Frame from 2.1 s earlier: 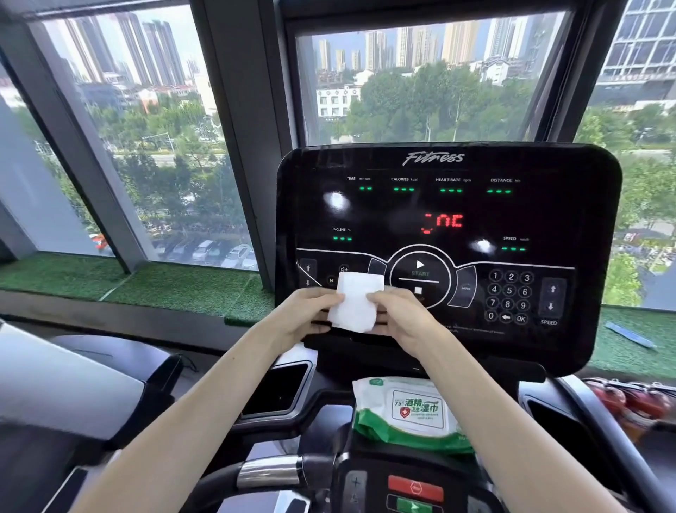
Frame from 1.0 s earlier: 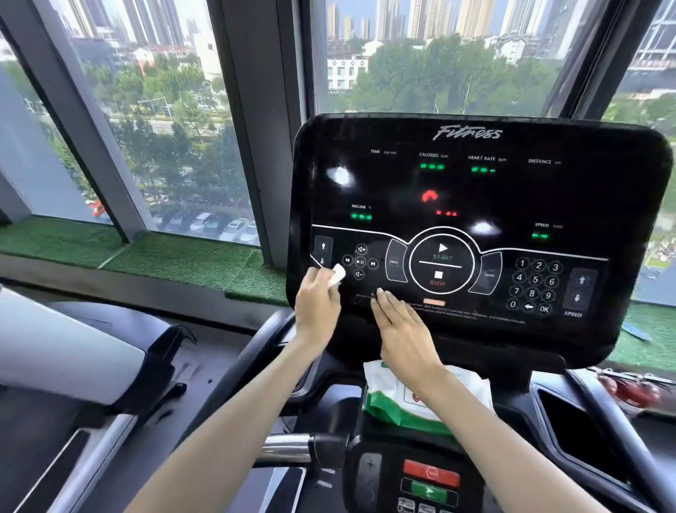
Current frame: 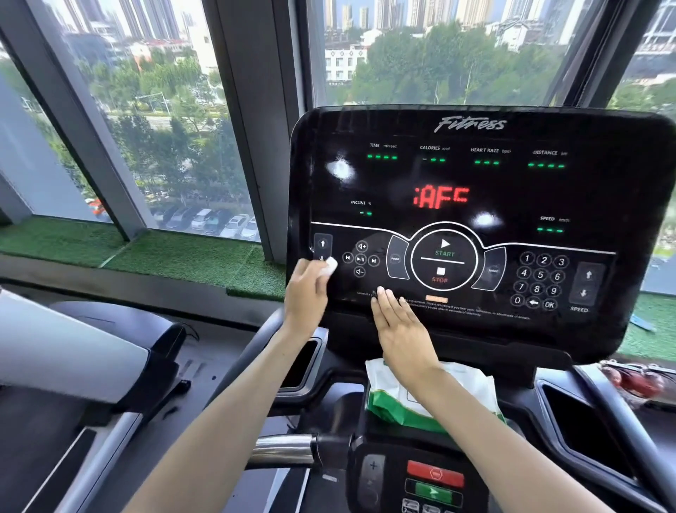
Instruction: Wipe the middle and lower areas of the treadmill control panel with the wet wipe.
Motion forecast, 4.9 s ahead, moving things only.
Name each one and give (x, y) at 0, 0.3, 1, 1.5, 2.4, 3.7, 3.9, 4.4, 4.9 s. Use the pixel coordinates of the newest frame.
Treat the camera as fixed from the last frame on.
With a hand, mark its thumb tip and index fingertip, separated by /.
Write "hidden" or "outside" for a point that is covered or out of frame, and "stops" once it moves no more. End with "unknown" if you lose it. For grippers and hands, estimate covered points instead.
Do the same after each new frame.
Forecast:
white wet wipe: (328, 267) (316, 256) (332, 241) (331, 223) (382, 249) (349, 263) (381, 303) (374, 283) (349, 279)
left hand: (321, 276)/(329, 271) (310, 269)/(316, 263) (325, 255)/(331, 245) (322, 235)/(329, 226) (367, 251)/(380, 246) (333, 275)/(345, 269) (361, 306)/(377, 305) (358, 293)/(369, 288) (344, 294)/(348, 284)
right hand: (396, 342)/(382, 303) (396, 352)/(386, 299) (396, 336)/(386, 288) (401, 333)/(385, 287) (427, 338)/(406, 300) (424, 331)/(397, 292) (420, 329)/(402, 296) (448, 339)/(435, 306) (452, 349)/(445, 309)

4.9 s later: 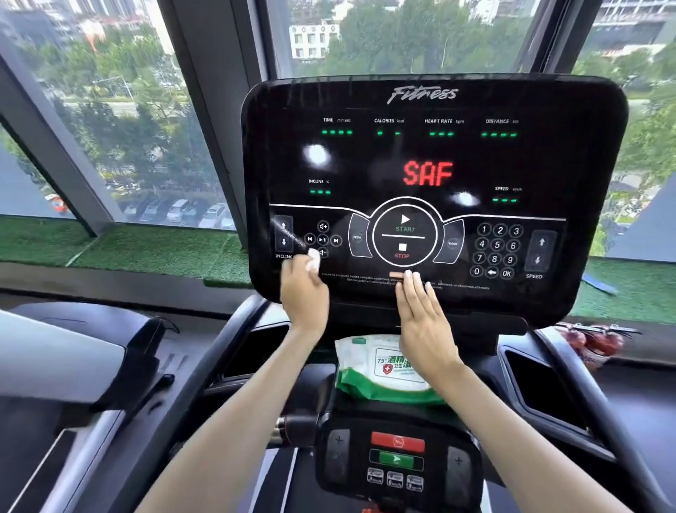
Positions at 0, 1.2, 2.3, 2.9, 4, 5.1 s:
white wet wipe: (313, 260) (426, 273) (425, 265) (533, 282) (550, 283) (505, 214)
left hand: (308, 276)/(312, 266) (413, 285)/(424, 279) (424, 274)/(424, 272) (525, 290)/(530, 289) (510, 280)/(528, 282) (471, 228)/(497, 223)
right hand: (416, 323)/(409, 284) (478, 327)/(464, 291) (484, 345)/(473, 304) (532, 353)/(527, 304) (552, 346)/(540, 334) (518, 356)/(513, 306)

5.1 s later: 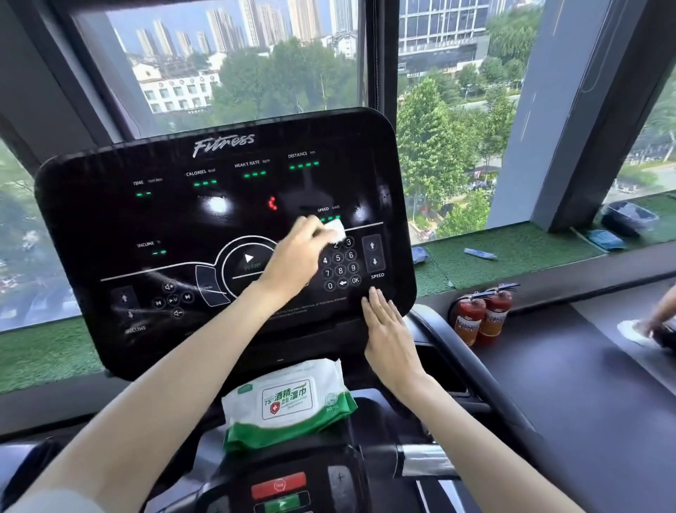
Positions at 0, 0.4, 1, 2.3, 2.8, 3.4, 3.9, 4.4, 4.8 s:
white wet wipe: (334, 231) (312, 226) (317, 252) (299, 293) (228, 241) (262, 308) (196, 282) (130, 299) (294, 281)
left hand: (310, 250)/(330, 239) (302, 249)/(317, 237) (292, 269)/(311, 260) (263, 300)/(288, 293) (211, 262)/(226, 246) (226, 322)/(254, 309) (176, 307)/(191, 285) (135, 318)/(130, 302) (300, 308)/(297, 283)
right hand: (385, 350)/(371, 307) (381, 345)/(370, 307) (376, 336)/(371, 305) (329, 323)/(318, 297) (313, 328)/(298, 295) (310, 329)/(295, 299) (300, 338)/(287, 307) (314, 344)/(286, 309) (358, 337)/(337, 304)

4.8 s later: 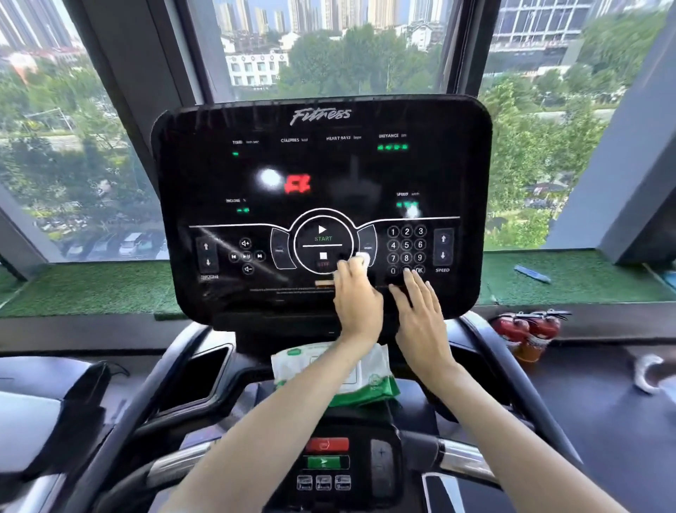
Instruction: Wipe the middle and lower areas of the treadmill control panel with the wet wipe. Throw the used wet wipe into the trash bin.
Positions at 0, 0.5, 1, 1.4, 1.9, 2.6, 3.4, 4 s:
white wet wipe: (361, 259) (419, 218) (421, 301) (337, 248) (415, 305) hidden hidden hidden
left hand: (362, 286)/(364, 262) (403, 233)/(418, 216) (403, 292)/(415, 300) (325, 249)/(341, 249) (408, 309)/(422, 296) unknown
right hand: (414, 326)/(398, 290) (475, 326)/(463, 294) (464, 329)/(451, 304) (407, 303)/(394, 278) (420, 320)/(420, 319) unknown

